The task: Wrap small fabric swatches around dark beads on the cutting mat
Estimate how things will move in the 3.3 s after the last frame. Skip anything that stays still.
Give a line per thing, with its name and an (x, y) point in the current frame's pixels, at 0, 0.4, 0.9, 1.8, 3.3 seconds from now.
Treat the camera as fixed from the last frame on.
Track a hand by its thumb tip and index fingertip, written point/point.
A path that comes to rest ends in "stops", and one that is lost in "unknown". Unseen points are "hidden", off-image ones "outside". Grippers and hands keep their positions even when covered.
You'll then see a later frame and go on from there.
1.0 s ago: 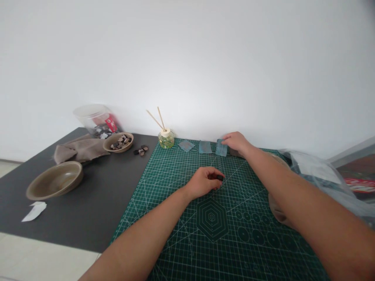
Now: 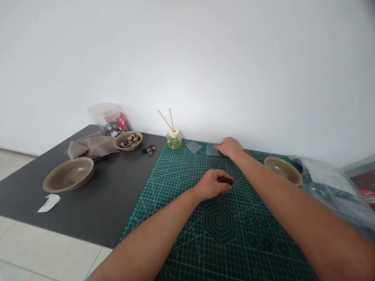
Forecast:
square blue-gray swatch: (213, 150) (210, 152) (241, 166) (251, 195) (240, 185)
right hand: (215, 146)/(221, 146) (212, 147)/(215, 147) (254, 157)/(254, 159) (250, 184)/(250, 183) (234, 178)/(238, 178)

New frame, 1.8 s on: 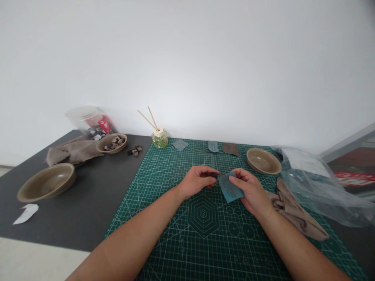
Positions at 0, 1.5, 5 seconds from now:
square blue-gray swatch: (230, 187) (222, 177) (223, 180)
dark elongated bead: (212, 175) (209, 173) (204, 171)
left hand: (217, 181)/(220, 174) (215, 178)/(216, 173) (211, 173)/(213, 171)
right hand: (229, 176)/(231, 175) (216, 171)/(220, 172) unknown

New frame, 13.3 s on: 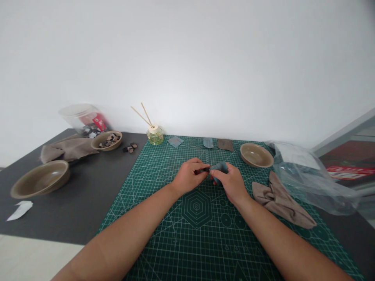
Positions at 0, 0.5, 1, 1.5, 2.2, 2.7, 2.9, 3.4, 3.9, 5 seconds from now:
left hand: (207, 172)/(211, 167) (205, 174)/(212, 170) (206, 175)/(210, 168) (202, 176)/(209, 172) (203, 177)/(206, 174) (206, 177)/(206, 173) (203, 175)/(204, 173) (201, 176)/(203, 174) (202, 177)/(204, 176) (204, 176)/(206, 175)

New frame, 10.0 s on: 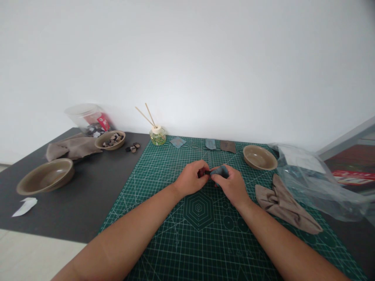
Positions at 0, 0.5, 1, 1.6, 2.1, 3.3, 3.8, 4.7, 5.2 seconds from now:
right hand: (214, 174)/(212, 174) (214, 175)/(214, 177) (213, 175)/(212, 175) (212, 174)/(212, 174) (212, 174)/(212, 174) (213, 174)/(213, 176) (213, 174)/(213, 175) (212, 174)/(214, 176) (215, 174)/(218, 179)

